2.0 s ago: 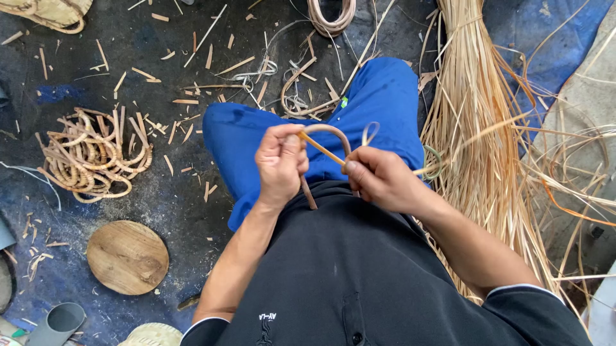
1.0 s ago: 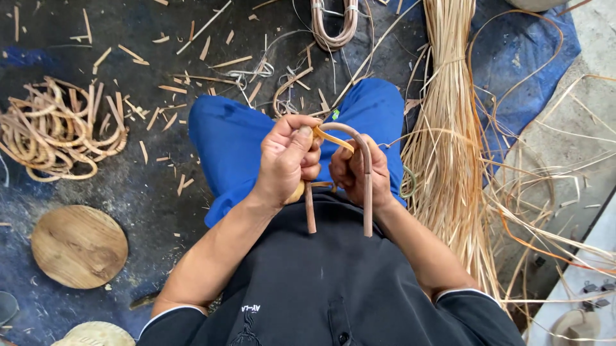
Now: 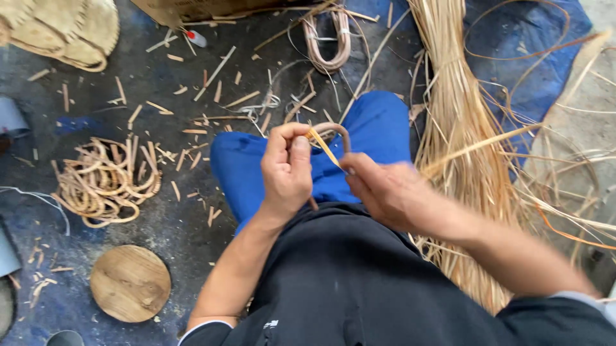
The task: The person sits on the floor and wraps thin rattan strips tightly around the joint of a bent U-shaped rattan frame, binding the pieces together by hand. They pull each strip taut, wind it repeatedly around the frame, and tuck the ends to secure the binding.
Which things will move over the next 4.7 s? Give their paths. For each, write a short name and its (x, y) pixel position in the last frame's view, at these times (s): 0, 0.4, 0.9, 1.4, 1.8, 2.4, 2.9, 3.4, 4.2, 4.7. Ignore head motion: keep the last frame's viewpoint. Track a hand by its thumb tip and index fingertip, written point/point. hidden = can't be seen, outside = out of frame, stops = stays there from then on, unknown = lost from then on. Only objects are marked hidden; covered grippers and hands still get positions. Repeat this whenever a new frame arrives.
U-shaped rattan frame: (322, 127) (321, 117) (312, 125) (329, 153) (326, 129) (309, 118) (328, 145) (330, 189) (302, 124) (320, 148)
thin rattan binding strip: (327, 151) (319, 146) (312, 145) (311, 128) (335, 157) (313, 149) (316, 116) (324, 210) (312, 147) (317, 138)
left hand: (303, 139)/(306, 132) (291, 137)/(295, 125) (282, 138)/(288, 129) (313, 161)/(312, 155) (310, 142)/(312, 131) (284, 134)/(286, 124) (311, 151)/(317, 145) (308, 190)/(314, 183) (282, 140)/(287, 127) (299, 156)/(303, 144)
right hand: (348, 179)/(344, 168) (336, 174)/(328, 176) (326, 166)/(319, 168) (310, 104)/(314, 94) (355, 181)/(362, 179) (330, 167)/(327, 166) (319, 90)/(316, 90) (343, 240)/(333, 234) (328, 162)/(317, 160) (329, 128)/(326, 125)

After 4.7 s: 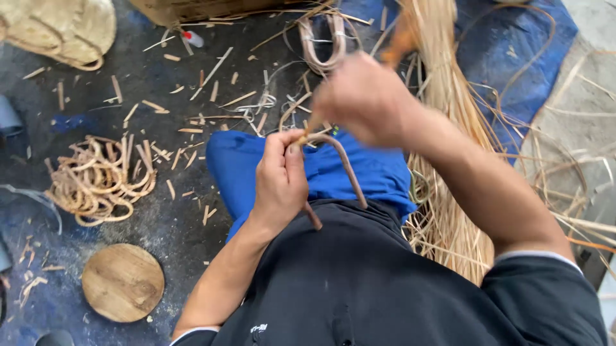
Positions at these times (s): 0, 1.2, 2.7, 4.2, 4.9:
U-shaped rattan frame: (316, 137) (324, 143) (308, 135) (309, 134) (324, 154)
thin rattan binding strip: (313, 125) (321, 131) (317, 149) (310, 154) (325, 169)
left hand: (295, 146)/(299, 134) (304, 149)/(311, 141) (289, 138)/(294, 131) (289, 139)/(294, 135) (309, 153)/(312, 148)
right hand: (325, 115)/(322, 111) (326, 121)/(325, 128) (348, 162)/(339, 163) (329, 171)/(321, 158) (352, 204)/(338, 181)

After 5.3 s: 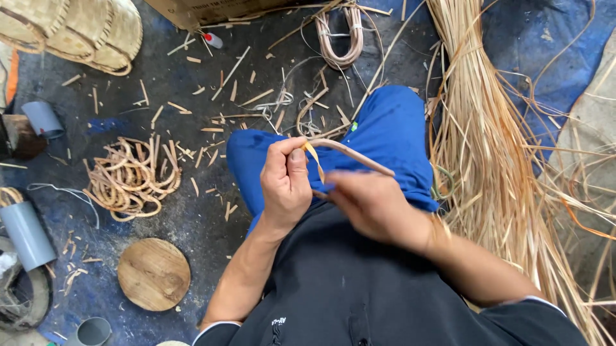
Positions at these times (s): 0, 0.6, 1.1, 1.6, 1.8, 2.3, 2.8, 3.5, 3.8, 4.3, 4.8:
U-shaped rattan frame: (316, 142) (310, 141) (324, 159) (321, 139) (317, 136) (308, 138) (309, 137) (309, 148) (315, 150) (311, 142) (305, 170)
thin rattan binding strip: (318, 165) (312, 166) (316, 141) (323, 160) (316, 157) (322, 156) (338, 144) (322, 154) (314, 127) (321, 162) (319, 169)
left hand: (299, 150)/(299, 141) (294, 146)/(294, 139) (311, 162)/(311, 159) (313, 153)/(309, 142) (308, 153)/(306, 142) (293, 145)/(293, 136) (297, 145)/(298, 136) (294, 151)/(302, 145) (301, 152)/(308, 147) (294, 147)/(304, 140) (309, 168)/(309, 162)
right hand: (332, 196)/(326, 182) (324, 192)/(326, 187) (334, 120)/(316, 114) (335, 179)/(333, 171) (324, 171)/(314, 175) (343, 183)/(339, 177) (360, 154)/(360, 150) (334, 160)/(334, 161) (324, 113)/(323, 104) (336, 183)/(330, 180) (335, 184)/(335, 177)

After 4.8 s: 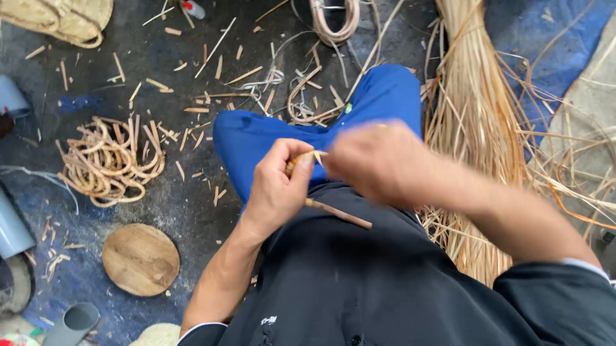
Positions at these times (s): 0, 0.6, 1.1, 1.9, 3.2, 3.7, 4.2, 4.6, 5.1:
U-shaped rattan frame: (304, 157) (322, 152) (305, 137) (308, 133) (313, 139) (318, 147) (317, 139) (310, 131) (302, 124)
thin rattan binding strip: (320, 157) (325, 139) (320, 146) (316, 131) (320, 155) (384, 193) (321, 143) (326, 149) (341, 128)
left hand: (309, 155)/(308, 149) (310, 155)/(315, 147) (289, 143)/(295, 133) (299, 136)/(302, 127) (300, 145)/(307, 138) (310, 149)/(317, 144) (307, 143)/(309, 136) (301, 137)/(304, 126) (288, 132)/(291, 121)
right hand: (337, 172)/(336, 165) (327, 139)/(325, 138) (340, 164)/(333, 161) (323, 126)/(323, 120) (338, 175)/(323, 171) (331, 154)/(327, 155) (335, 162)/(334, 155) (350, 164)/(357, 156) (381, 139)/(379, 133)

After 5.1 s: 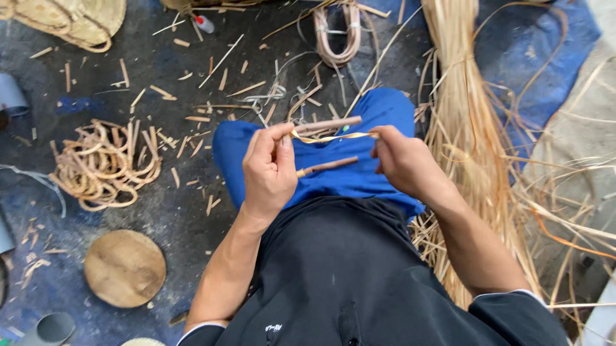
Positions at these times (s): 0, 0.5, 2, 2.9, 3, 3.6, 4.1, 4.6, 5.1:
U-shaped rattan frame: (300, 129) (298, 135) (324, 156) (320, 160) (320, 162) (330, 164) (311, 149) (307, 167) (313, 173)
thin rattan binding strip: (335, 137) (335, 154) (356, 200) (333, 173) (336, 172) (331, 154) (372, 175) (303, 131) (306, 137)
green-handled scissors: (425, 175) (425, 175) (425, 175) (425, 175) (425, 175) (425, 175) (425, 175) (425, 175) (441, 202)
left hand: (287, 135)/(289, 126) (287, 138)/(290, 131) (317, 158)/(323, 153) (315, 162)/(323, 157) (314, 163)/(322, 158) (325, 163)/(332, 161) (305, 150)/(308, 142) (303, 166)/(304, 162) (310, 171)/(313, 169)
right hand: (372, 150)/(371, 144) (383, 171)/(385, 164) (330, 176)/(325, 178) (339, 187)/(340, 190) (341, 179)/(341, 181) (336, 150)/(335, 142) (370, 127)/(371, 106) (407, 199)/(410, 196) (430, 210)/(445, 217)

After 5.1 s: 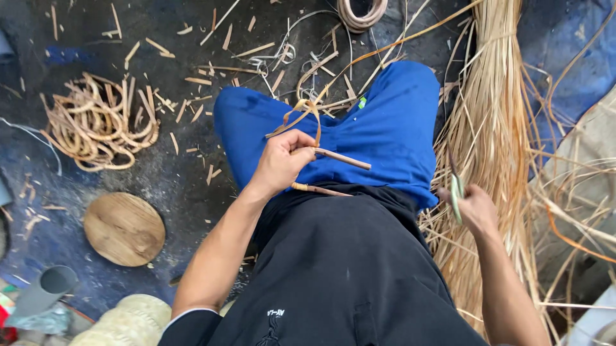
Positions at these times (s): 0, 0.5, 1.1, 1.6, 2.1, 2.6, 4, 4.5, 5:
U-shaped rattan frame: (316, 151) (320, 154) (321, 156) (321, 158) (336, 163) (332, 175) (333, 182) (334, 175) (332, 176)
thin rattan binding strip: (310, 109) (319, 111) (331, 109) (329, 142) (347, 165) (349, 175) (350, 190) (352, 178) (344, 179)
green-handled scissors: (455, 187) (377, 163) (380, 165) (394, 170) (436, 172) (451, 151) stops
left hand: (312, 150)/(315, 146) (315, 154)/(318, 151) (316, 156)/(319, 153) (315, 158)/(319, 155) (329, 165)/(334, 157) (338, 187)/(339, 172) (337, 191)/(342, 182) (336, 183)/(342, 171) (337, 186)/(335, 170)
right hand: (441, 191)/(456, 199) (380, 193)/(402, 158) (380, 191)/(403, 164) (385, 195)/(398, 176) (438, 180)/(441, 183) (357, 167)/(357, 166) (359, 187)/(363, 190) (350, 191)/(352, 170) (356, 178)/(351, 170)

